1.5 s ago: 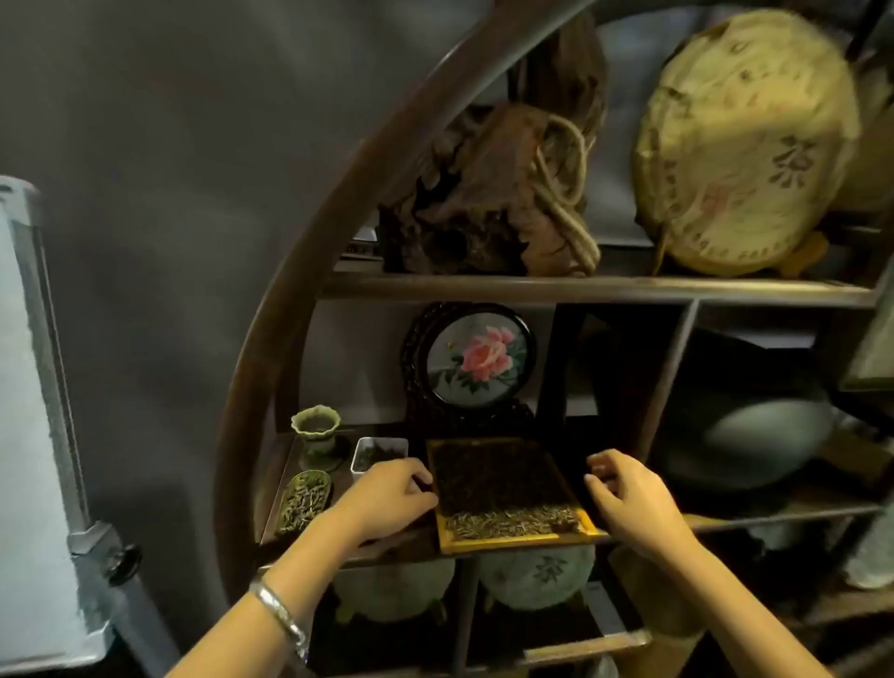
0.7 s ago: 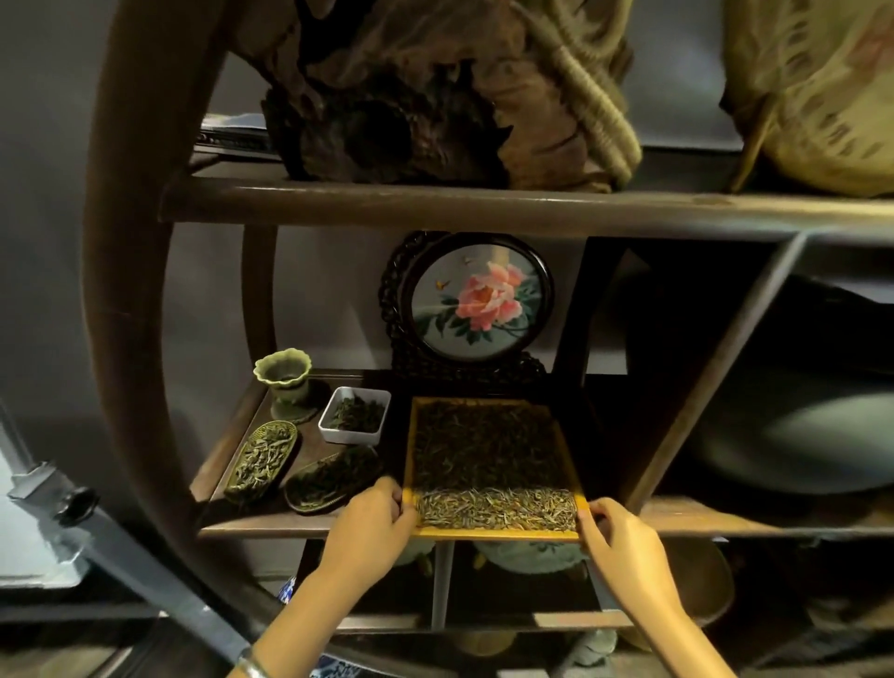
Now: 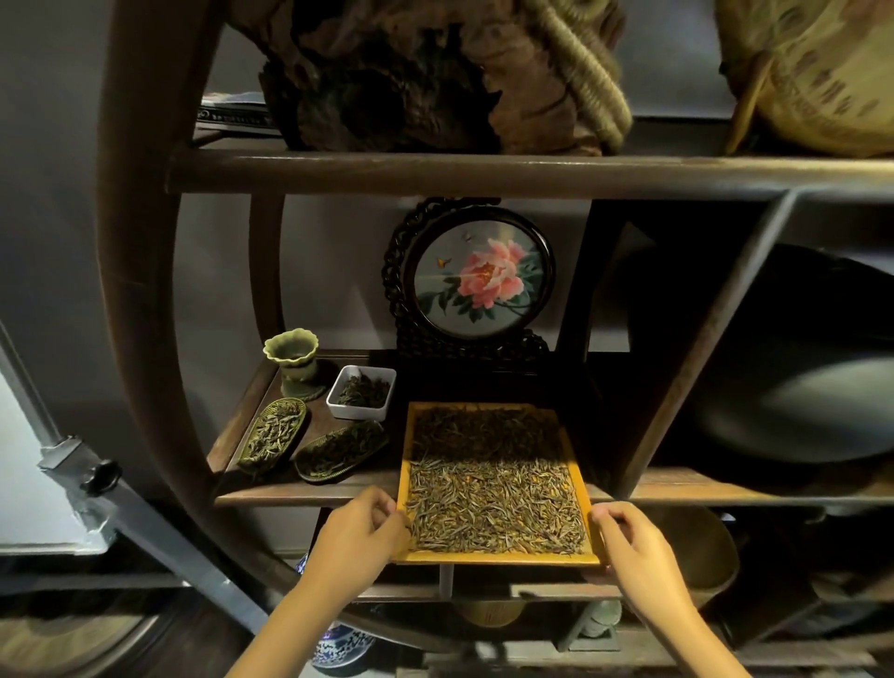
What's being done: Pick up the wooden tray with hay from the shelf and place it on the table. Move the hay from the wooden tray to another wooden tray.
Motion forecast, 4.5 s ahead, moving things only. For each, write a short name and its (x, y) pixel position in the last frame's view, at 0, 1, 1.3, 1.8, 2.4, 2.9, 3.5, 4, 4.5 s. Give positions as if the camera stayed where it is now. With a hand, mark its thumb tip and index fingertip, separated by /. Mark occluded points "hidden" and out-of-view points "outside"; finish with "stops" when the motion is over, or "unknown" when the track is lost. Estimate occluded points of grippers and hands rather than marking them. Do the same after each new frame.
square wooden tray: (492, 479) (468, 518) (471, 608) outside hidden hidden hidden hidden hidden
pile of loose hay-like tea leaves: (492, 481) (468, 520) (471, 607) outside hidden hidden hidden hidden hidden
left hand: (399, 513)/(396, 523) (363, 527)/(355, 562) (352, 575)/(337, 619) outside unknown
right hand: (597, 515)/(586, 518) (575, 544)/(550, 571) outside unknown

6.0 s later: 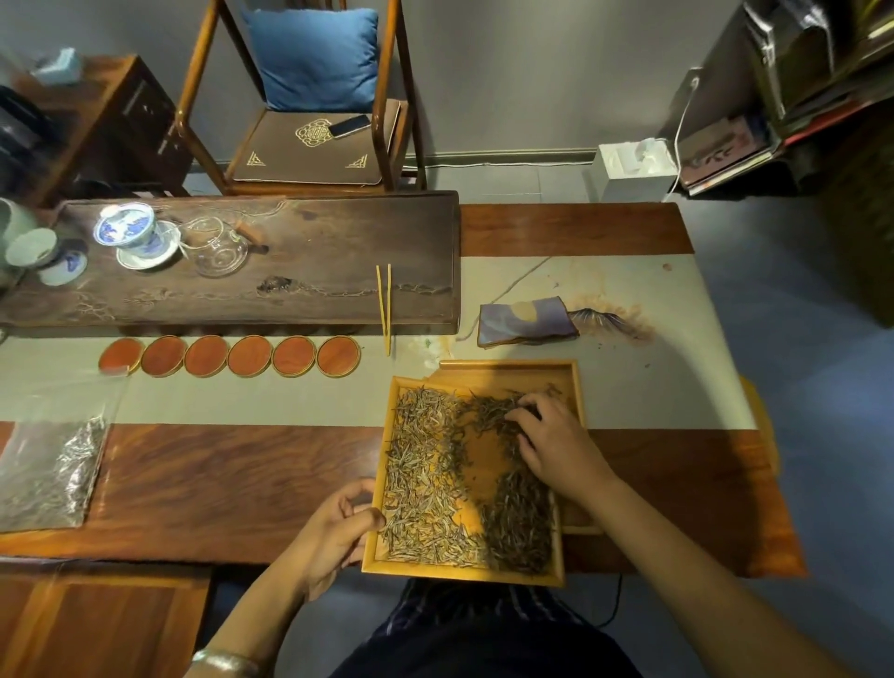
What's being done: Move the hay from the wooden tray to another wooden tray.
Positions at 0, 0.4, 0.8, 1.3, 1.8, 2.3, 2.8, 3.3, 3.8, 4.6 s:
square wooden tray: (468, 478) (470, 484) (462, 489) (459, 485) (462, 486) (451, 488) (448, 474) (445, 488) (433, 491) (426, 489)
pile of loose hay-like tea leaves: (468, 478) (476, 473) (484, 490) (496, 477) (520, 453) (521, 463) (528, 427) (528, 414) (533, 437) (545, 466)
left hand: (380, 530)/(395, 507) (389, 535)/(398, 510) (375, 545)/(390, 523) (369, 539)/(384, 515) (373, 537)/(386, 512) (363, 540)/(376, 520) (363, 529)/(374, 500) (368, 543)/(372, 510) (346, 546)/(358, 517) (339, 542)/(353, 510)
right hand: (520, 435)/(509, 412) (417, 462)/(407, 422) (471, 459)/(464, 435) (443, 474)/(433, 450) (456, 482)/(461, 451) (498, 412)/(504, 403) (488, 546)/(481, 455) (493, 430)/(500, 390) (508, 406)/(513, 387) (528, 403)/(518, 392)

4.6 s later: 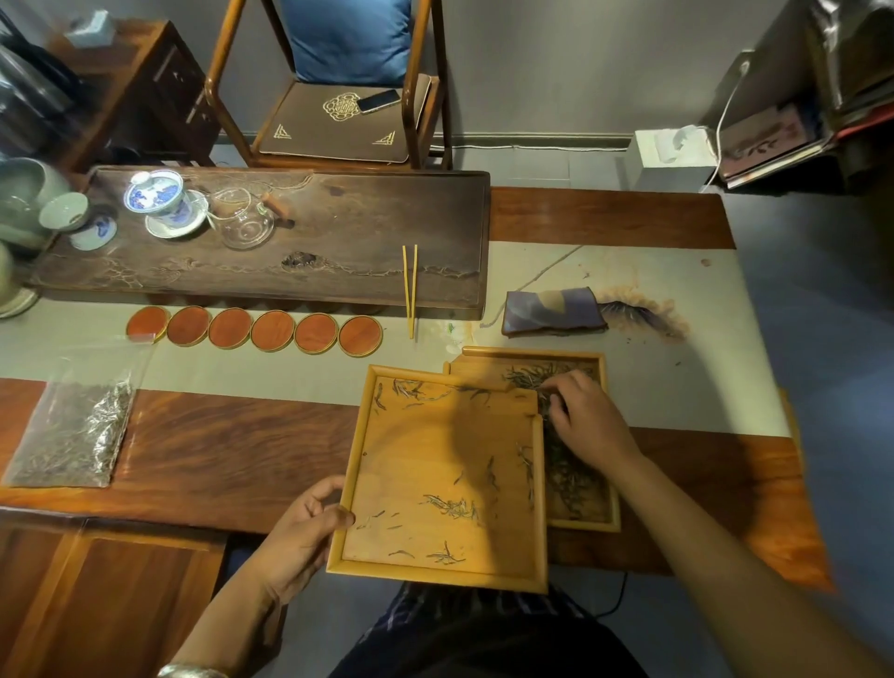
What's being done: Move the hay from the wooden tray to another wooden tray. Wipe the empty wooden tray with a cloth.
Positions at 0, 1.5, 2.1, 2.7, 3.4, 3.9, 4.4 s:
square wooden tray: (444, 475) (477, 454) (497, 461) (487, 461) (487, 454) (474, 459) (466, 464)
pile of loose hay-like tea leaves: (570, 461) (567, 416) stops
folded gray-blue cloth: (553, 312) (557, 284) (428, 398) (459, 430) (447, 442) (448, 438) (532, 431)
left hand: (357, 522)/(370, 491) (398, 506)/(398, 469) (410, 515)/(419, 490) (408, 516)/(417, 488) (408, 517)/(414, 490) (397, 521)/(403, 490) (387, 523)/(392, 501)
right hand: (553, 396)/(543, 384) (556, 292)/(558, 289) (420, 415)/(415, 372) (454, 390)/(452, 373) (442, 386)/(435, 363) (445, 385)/(441, 363) (537, 381)/(538, 367)

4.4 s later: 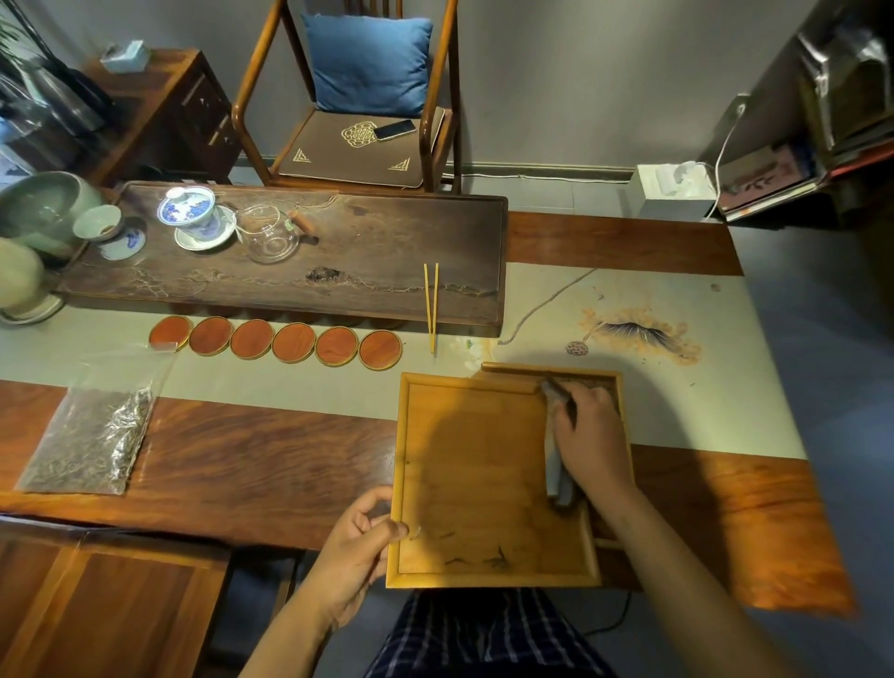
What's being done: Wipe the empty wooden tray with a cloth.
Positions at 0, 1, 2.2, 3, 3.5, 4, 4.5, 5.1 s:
square wooden tray: (490, 477) (496, 462) (481, 435) (466, 440) (465, 463) (464, 460) (474, 474) (467, 456)
folded gray-blue cloth: (556, 445) (458, 536) (507, 525) (598, 554) (570, 461) (574, 565) (566, 446) (595, 557)
left hand: (412, 534)/(415, 512) (413, 506)/(423, 491) (409, 482)/(413, 461) (387, 477)/(398, 452) (383, 493)/(396, 474) (376, 489)/(390, 471) (385, 498)/(395, 481) (375, 490)/(387, 465)
right hand: (560, 396)/(559, 382) (435, 469)/(420, 449) (480, 467)/(467, 441) (556, 506)/(538, 491) (550, 411)/(540, 395) (531, 518)/(511, 502) (562, 396)/(562, 388) (551, 492)/(534, 473)

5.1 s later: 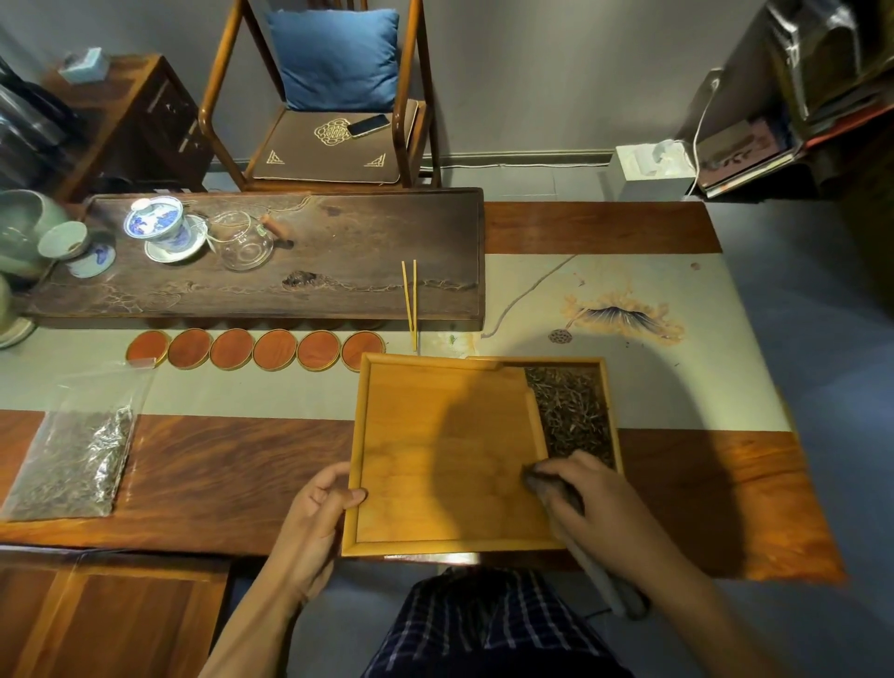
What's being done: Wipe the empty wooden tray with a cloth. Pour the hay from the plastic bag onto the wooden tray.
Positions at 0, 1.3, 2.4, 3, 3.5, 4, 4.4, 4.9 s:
square wooden tray: (453, 453) (454, 458) (446, 430) (415, 398) (297, 430) (319, 456) (330, 459) (335, 452)
folded gray-blue cloth: (584, 545) (502, 517) (515, 302) (545, 310) stops
left hand: (361, 494)/(373, 468) (370, 503)/(382, 482) (363, 468)/(367, 449) (320, 442)/(334, 417) (182, 473)/(204, 447) (218, 496)/(225, 467) (238, 500)/(243, 475) (155, 470)/(144, 447)
right hand: (537, 484)/(520, 466) (471, 458)/(456, 435) (525, 312)/(516, 298) (520, 381)/(496, 376) (352, 470)/(338, 447) (373, 484)/(378, 467) (385, 490)/(394, 471) (294, 439)/(307, 416)

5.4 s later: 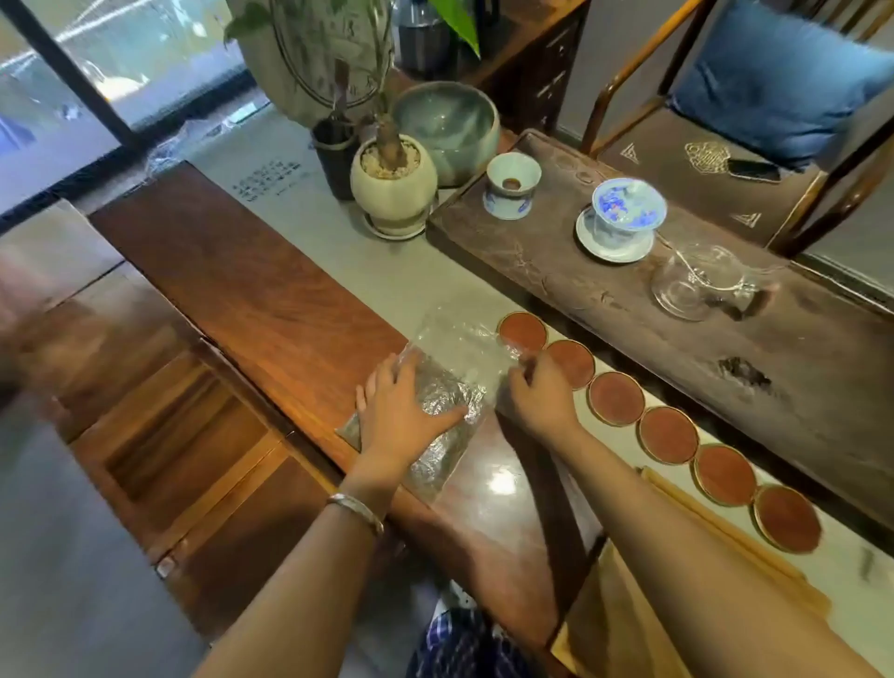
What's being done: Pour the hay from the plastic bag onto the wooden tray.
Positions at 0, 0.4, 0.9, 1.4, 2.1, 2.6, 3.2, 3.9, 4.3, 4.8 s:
clear plastic bag of hay-like leaves: (430, 405) (430, 418) (480, 466) (598, 615) (619, 632) (618, 596) (660, 586) (635, 582) (680, 624) outside
left hand: (464, 405)/(413, 352) (440, 410)/(443, 378) (470, 466)/(481, 432) (626, 553)/(606, 586) (657, 574)/(649, 588) (549, 489)/(545, 523) (598, 649)/(615, 465) (608, 621)/(589, 548) outside/(618, 602) outside
right hand: (517, 367)/(520, 368) (489, 371)/(511, 355) (538, 432)/(533, 441) (614, 592)/(619, 609) (653, 578)/(634, 592) (762, 579)/(756, 610) (788, 557)/(755, 570) (630, 636)/(645, 624) outside/(656, 659) outside

